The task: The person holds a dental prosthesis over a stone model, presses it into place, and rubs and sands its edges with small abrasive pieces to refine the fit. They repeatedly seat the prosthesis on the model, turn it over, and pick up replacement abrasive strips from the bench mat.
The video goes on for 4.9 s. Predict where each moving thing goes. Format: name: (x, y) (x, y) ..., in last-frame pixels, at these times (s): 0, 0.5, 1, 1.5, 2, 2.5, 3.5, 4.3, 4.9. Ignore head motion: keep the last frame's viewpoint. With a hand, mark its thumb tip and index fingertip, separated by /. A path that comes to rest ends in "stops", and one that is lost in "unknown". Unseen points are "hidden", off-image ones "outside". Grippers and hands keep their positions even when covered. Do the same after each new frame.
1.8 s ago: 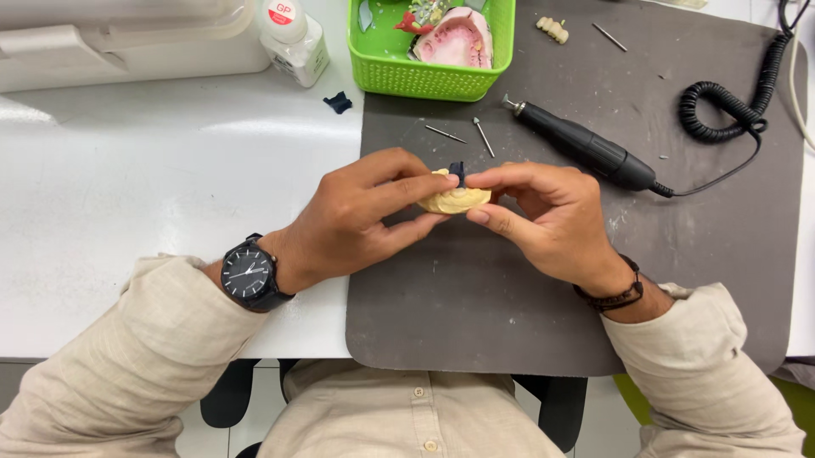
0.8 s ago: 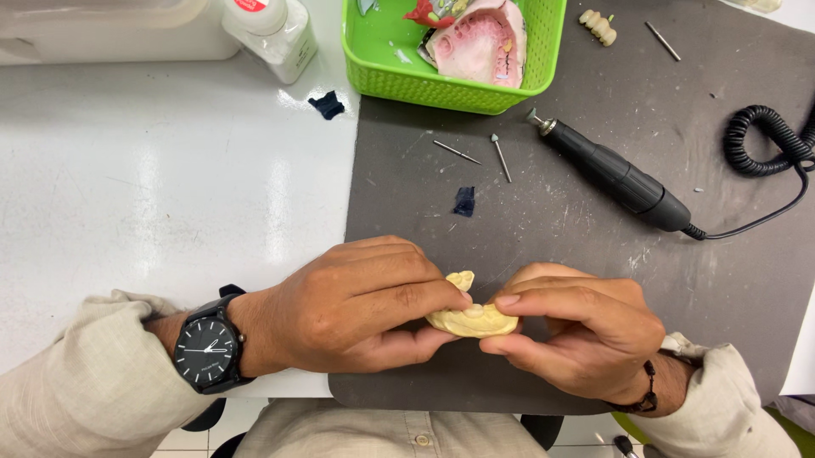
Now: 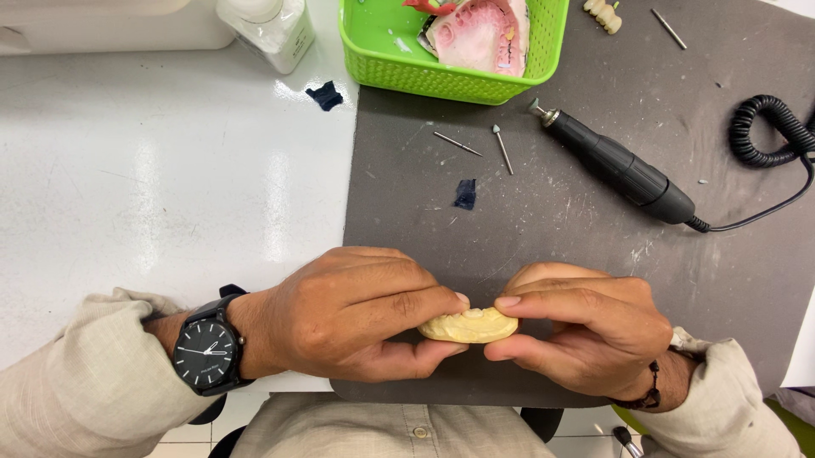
yellow horseshoe-shaped dental stone model: (467, 326) (469, 321) (435, 237) (436, 234) (436, 235) (436, 236) (449, 249) (458, 335) (447, 267)
small ivory dental crown: (472, 313) (471, 310) (459, 283) (449, 262) (446, 261) (445, 261) hidden hidden hidden
left hand: (454, 344)/(461, 299) (450, 330)/(460, 293) (431, 280)/(445, 246) (423, 286)/(427, 272) (428, 284)/(435, 268) (428, 284)/(425, 271) (432, 279)/(454, 243) (435, 321)/(460, 292) (455, 317)/(489, 217)
right hand: (490, 349)/(510, 293) (484, 342)/(509, 291) (464, 276)/(473, 258) (461, 285)/(464, 263) (455, 275)/(454, 256) (453, 274)/(455, 257) (462, 265)/(470, 232) (474, 295)/(499, 282) (483, 305)/(554, 263)

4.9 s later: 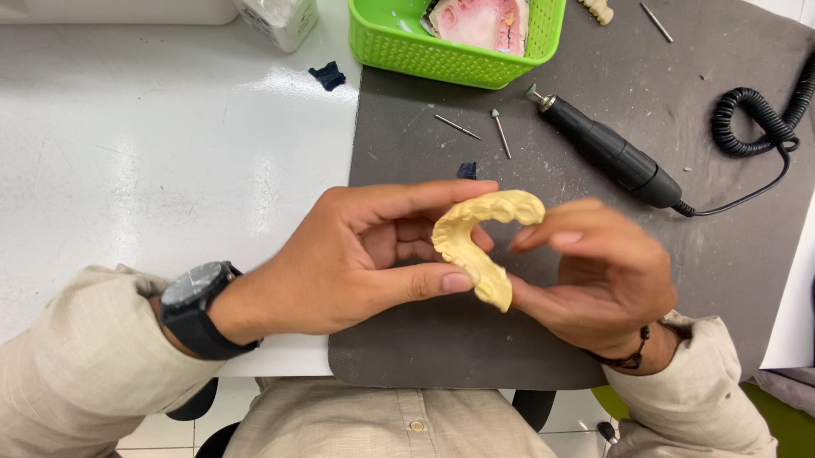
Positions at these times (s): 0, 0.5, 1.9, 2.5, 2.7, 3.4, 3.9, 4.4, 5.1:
yellow horseshoe-shaped dental stone model: (453, 237) (510, 250) (502, 265) (502, 277) (505, 280) (505, 285) (508, 291) (509, 291) (493, 266)
left hand: (462, 284)/(494, 188) (470, 296)/(498, 220) (467, 289)/(486, 227) (462, 303)/(480, 254) (465, 304)/(481, 258) (463, 323)/(481, 264) (467, 317)/(489, 268) (469, 317)/(481, 259) (444, 263)/(478, 241)
right hand: (487, 278)/(556, 233) (511, 268)/(562, 238) (493, 288)/(522, 257) (510, 315)/(519, 282) (511, 317)/(524, 284) (492, 317)/(527, 276) (504, 332)/(529, 304) (503, 335)/(531, 302) (497, 282)/(509, 257)

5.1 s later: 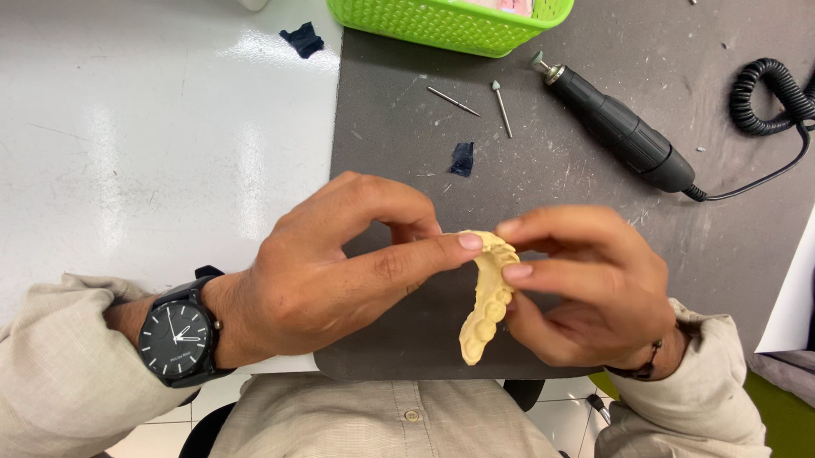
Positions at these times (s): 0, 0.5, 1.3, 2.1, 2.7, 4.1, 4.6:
yellow horseshoe-shaped dental stone model: (492, 265) (461, 250) (456, 271) (459, 275) (463, 277) (464, 275) (466, 270)
small ivory dental crown: hidden (441, 240) (451, 261) (453, 259) hidden hidden (448, 255)
left hand: (437, 260)/(477, 240) (424, 280)/(454, 225) (437, 286)/(433, 264) (429, 292)/(427, 276) (425, 285)/(438, 262) (424, 285)/(426, 279) (420, 292)/(431, 269)
right hand: (495, 278)/(510, 254) (452, 279)/(470, 248) (460, 277)/(470, 263) (458, 272)/(464, 255) (453, 270)/(458, 254) (447, 275)/(451, 253) (459, 270)/(460, 248)

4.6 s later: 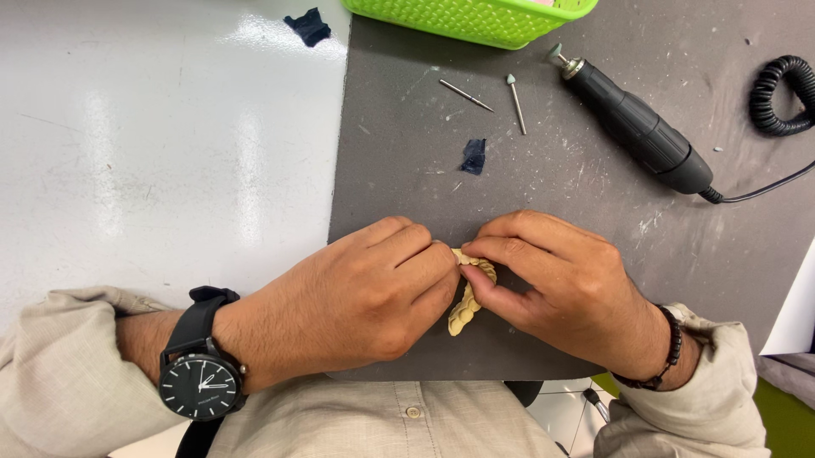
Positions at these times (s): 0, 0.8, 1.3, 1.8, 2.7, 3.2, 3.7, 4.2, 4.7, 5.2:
yellow horseshoe-shaped dental stone model: (476, 271) (402, 197) (424, 227) (427, 213) (425, 212) (426, 211) (432, 220) (435, 230) (418, 236) (418, 236)
small dark blue paper strip: (474, 156) (474, 156) (474, 156) (474, 156) (474, 156) (474, 156) (474, 156) (475, 155) (484, 158) (463, 214)
small ivory dental crown: (458, 256) (455, 252) (453, 249) (452, 256) (450, 255) (474, 254) (528, 190) hidden hidden hidden
left hand: (429, 294)/(441, 271) (435, 260)/(485, 219) (436, 272)/(440, 247) (438, 278)/(428, 264) (439, 278)/(426, 265) (437, 279)/(429, 266) (446, 287)/(442, 248) (461, 267)/(445, 245) (453, 244)/(446, 208) (444, 237)/(436, 229)
right hand: (468, 271)/(471, 249) (500, 238)/(496, 217) (456, 263)/(461, 240) (456, 266)/(459, 248) (456, 269)/(457, 248) (472, 261)/(483, 242) (495, 178)/(501, 147) (488, 142)/(495, 131) (513, 155)/(523, 151) (489, 245)/(496, 212)

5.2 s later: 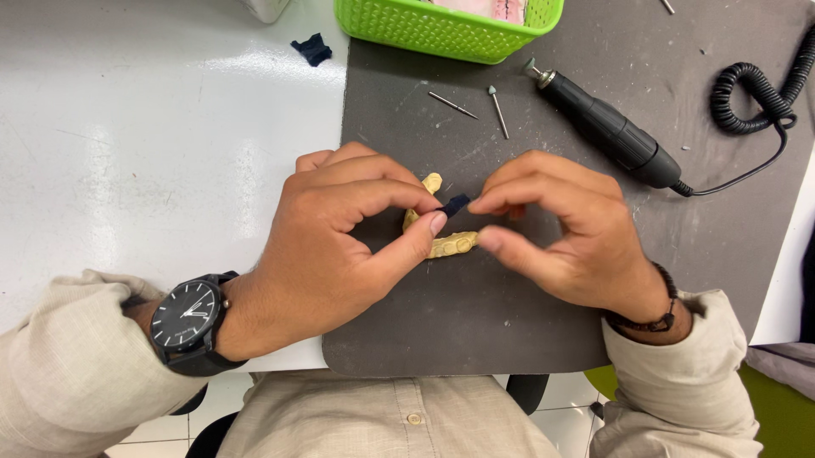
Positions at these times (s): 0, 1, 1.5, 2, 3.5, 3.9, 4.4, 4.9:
yellow horseshoe-shaped dental stone model: (413, 224) (422, 205) (412, 211) stops
small dark blue paper strip: (453, 206) (456, 231) (453, 219) (457, 229) (435, 249) (437, 247) (434, 250) (433, 254)
small ivory dental crown: hidden hidden hidden hidden (466, 253) (480, 255) (465, 256) (440, 247)
left hand: (437, 227)/(430, 220) (436, 250)/(435, 237) (428, 238)/(429, 228) (435, 251)/(435, 231) (425, 268)/(419, 261) (425, 261)/(420, 257) stops
right hand: (479, 236)/(483, 205) (456, 275)/(466, 234) (463, 245)/(479, 201) (470, 233)/(480, 198) (480, 251)/(474, 247) (482, 247)/(495, 241) (471, 255)/(476, 248) (449, 248)/(444, 237)

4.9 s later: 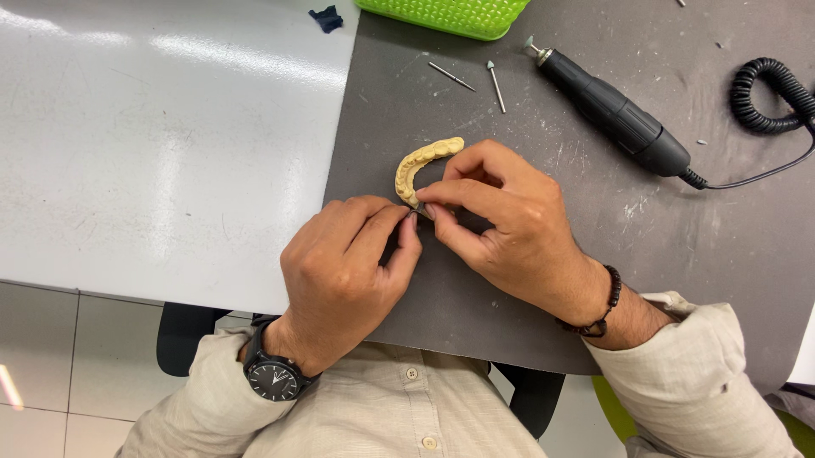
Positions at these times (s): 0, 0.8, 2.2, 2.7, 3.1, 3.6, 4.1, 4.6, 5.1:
small ivory dental crown: (424, 205) (439, 190) (457, 202) (445, 186) (443, 184) (440, 181) (430, 192) (440, 180) (452, 198)
right hand: (433, 207)/(427, 192) (433, 197)/(430, 181) (462, 210)/(461, 186) (439, 197)/(425, 174) (434, 194)/(421, 178) (445, 181)/(435, 164) (432, 195)/(435, 180) (440, 195)/(439, 168) (458, 204)/(458, 184)

